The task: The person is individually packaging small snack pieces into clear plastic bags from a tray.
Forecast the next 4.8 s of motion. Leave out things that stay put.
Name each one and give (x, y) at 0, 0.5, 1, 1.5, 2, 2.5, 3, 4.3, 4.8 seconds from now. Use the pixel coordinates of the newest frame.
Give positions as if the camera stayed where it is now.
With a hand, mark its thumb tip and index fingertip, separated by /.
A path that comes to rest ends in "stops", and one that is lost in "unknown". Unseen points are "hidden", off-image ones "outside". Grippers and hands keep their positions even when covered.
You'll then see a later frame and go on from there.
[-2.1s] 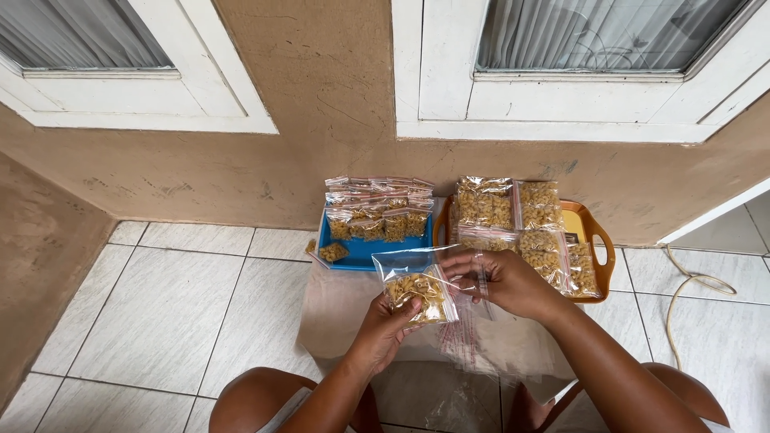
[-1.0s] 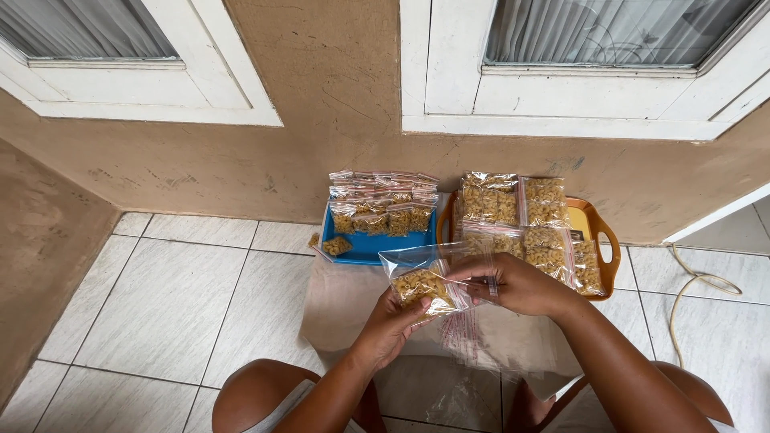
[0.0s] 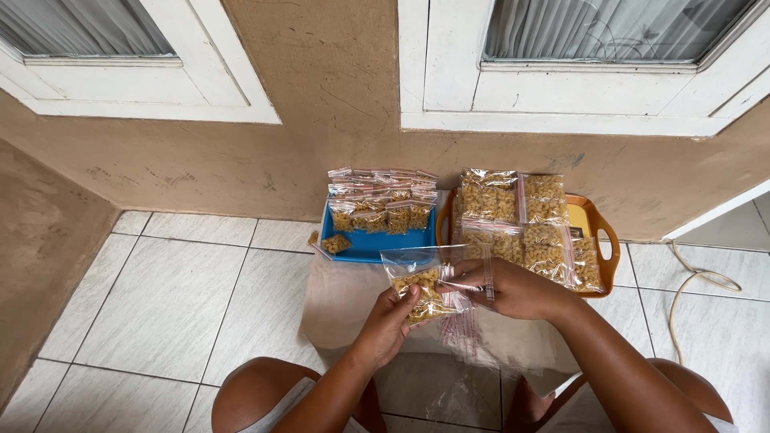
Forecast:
large clear bag of snack packets: (430, 285) (427, 288) (429, 288) (426, 290) (418, 284) (321, 242) (287, 237) (316, 242) (332, 240)
small zip snack packet: (333, 244) (333, 244) (333, 244) (333, 244) (333, 244) hidden hidden (401, 247) (418, 249)
left hand: (416, 289)/(432, 284) (426, 296)/(430, 290) (411, 285)/(424, 275) (420, 290)/(426, 280) (411, 284)/(419, 283) (308, 241)/(316, 243) (269, 240)/(280, 244) (303, 243)/(308, 241) (316, 243)/(320, 241)
right hand: (463, 300)/(430, 288) (468, 295)/(438, 293) (467, 300)/(434, 288) (474, 289)/(437, 288) (475, 287)/(431, 282) (417, 243)/(408, 233) (329, 283)/(328, 268) (394, 258)/(406, 230) (419, 244)/(420, 234)

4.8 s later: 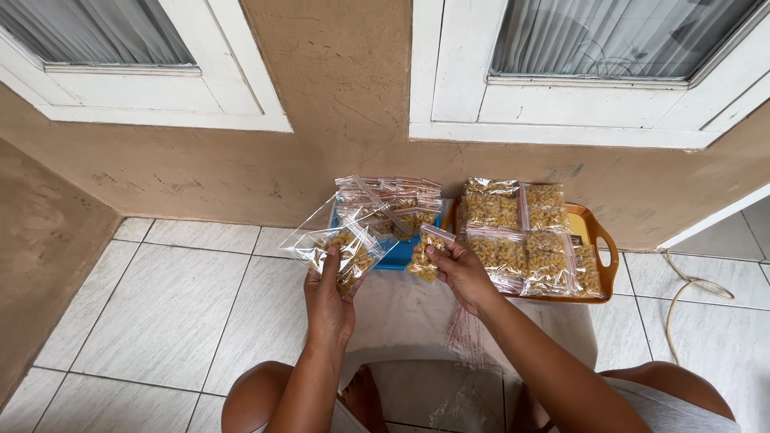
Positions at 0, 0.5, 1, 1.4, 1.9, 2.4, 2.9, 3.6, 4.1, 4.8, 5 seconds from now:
large clear bag of snack packets: (346, 243) (363, 246) (370, 249) (372, 250) (388, 258) (409, 274) (428, 286) (447, 296) (449, 300) stops
small zip snack packet: (428, 253) (469, 266) (462, 272) (468, 276) (484, 261) (508, 244) (490, 261) (464, 276) (446, 280) hidden hidden
left hand: (332, 245)/(335, 244) (348, 248)/(354, 250) (351, 249)/(359, 252) (351, 251)/(360, 253) (361, 256)/(373, 258) (379, 262)/(396, 260) (403, 276)/(419, 267) (412, 285)/(430, 275) (426, 296)/(434, 282) (436, 299)/(443, 291) (434, 299)/(441, 288)
right hand: (429, 248)/(428, 239) (453, 273)/(455, 261) (458, 296)/(458, 271) (458, 280)/(454, 274) (482, 258)/(477, 254) (513, 241)/(517, 241) (507, 254)/(498, 254) (488, 277)/(474, 262) (482, 290)/(468, 271) (479, 284)/(471, 270) (479, 291)/(465, 272)

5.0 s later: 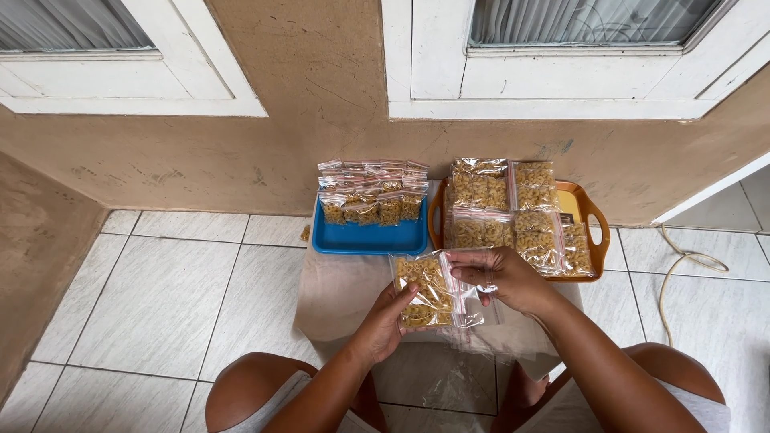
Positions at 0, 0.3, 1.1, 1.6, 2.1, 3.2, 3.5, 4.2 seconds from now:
large clear bag of snack packets: (433, 290) (435, 290) (432, 288) (420, 275) (412, 252) (440, 269) (445, 266) (433, 256)
left hand: (414, 285)/(423, 273) (411, 280)/(430, 276) (417, 286)/(421, 268) (394, 271)/(406, 262) (393, 258)/(403, 252) (432, 269)/(433, 263) (440, 279)/(437, 261) (445, 292)/(435, 263)
right hand: (459, 276)/(447, 257) (452, 270)/(446, 254) (479, 283)/(442, 265) (475, 245)/(460, 237) (433, 276)/(441, 262) (462, 277)/(461, 273) (461, 261)/(473, 272) (466, 287)/(467, 235)

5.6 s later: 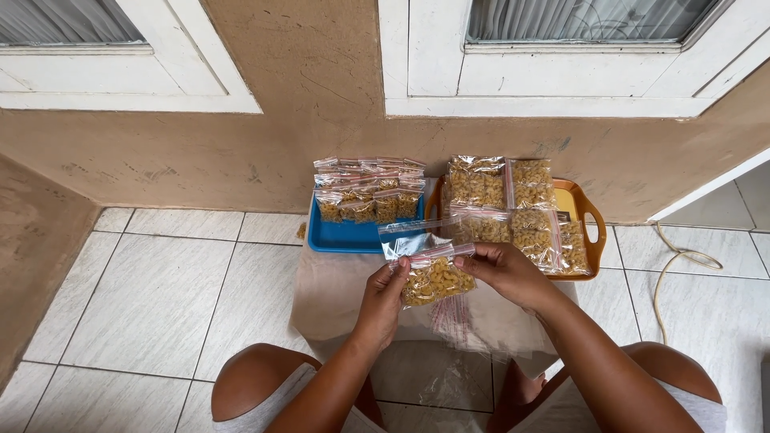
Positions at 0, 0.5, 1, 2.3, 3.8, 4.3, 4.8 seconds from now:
large clear bag of snack packets: (430, 265) (428, 263) (429, 260) (429, 262) (442, 254) (441, 258) (440, 267)
left hand: (410, 253)/(422, 264) (389, 257)/(402, 268) (387, 254)/(397, 247) (385, 257)/(387, 243) (405, 268)/(393, 233) (400, 262)/(403, 252) (398, 265)/(402, 263)
right hand: (457, 256)/(446, 255) (468, 246)/(462, 244) (467, 245)/(464, 241) (470, 248)/(462, 238) (478, 244)/(473, 243) stops

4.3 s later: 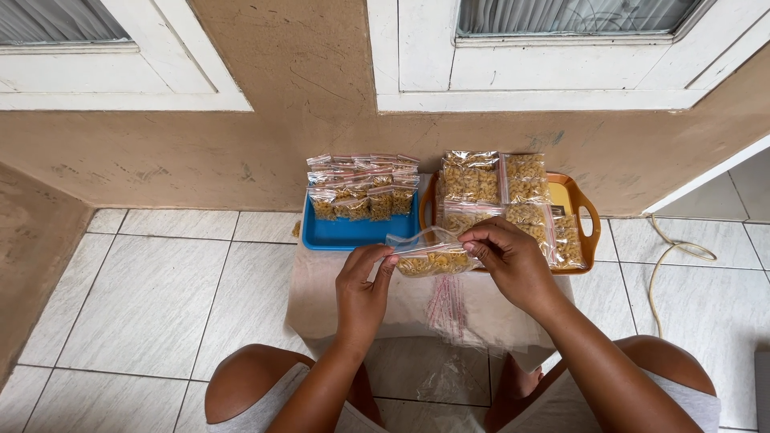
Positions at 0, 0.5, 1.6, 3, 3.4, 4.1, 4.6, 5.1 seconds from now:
large clear bag of snack packets: (433, 255) (433, 264) (466, 313) (424, 262) (427, 270) (422, 264) (431, 273) (425, 273)
left hand: (393, 260)/(395, 250) (390, 262)/(394, 260) (452, 319)/(450, 317) (409, 268)/(405, 250) (418, 278)/(415, 261) (412, 282)/(401, 252) (404, 289)/(399, 267) (397, 262)/(400, 277)
right hand: (468, 243)/(462, 239) (469, 240)/(463, 237) (453, 263)/(443, 247) (451, 275)/(467, 272) (443, 252)/(454, 271) (450, 281)/(462, 272) (461, 257)/(469, 271) (452, 274)/(466, 276)

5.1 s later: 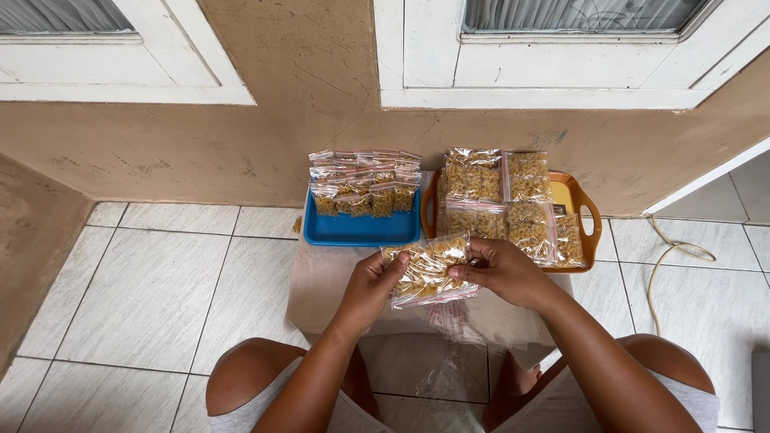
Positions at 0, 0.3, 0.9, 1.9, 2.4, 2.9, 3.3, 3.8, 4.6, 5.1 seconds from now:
large clear bag of snack packets: (428, 269) (428, 265) (424, 263) (436, 266) (446, 259) (516, 227) (603, 196) (607, 175) (572, 190) (578, 189)
left hand: (400, 257)/(403, 273) (429, 291)/(414, 254) (424, 288)/(408, 248) (412, 272)/(402, 244) (421, 269)/(419, 255) (490, 226)/(481, 213) (571, 186)/(567, 176) (585, 161)/(594, 155) (564, 163)/(563, 169) (564, 178)/(563, 181)
right hand: (455, 271)/(469, 273) (452, 270)/(468, 272) (452, 278)/(467, 273) (466, 279)/(476, 275) (469, 278)/(478, 268) (540, 246)/(547, 243) (621, 215)/(627, 216) (615, 195)/(615, 196) (574, 200)/(583, 199) (574, 200)/(582, 187)

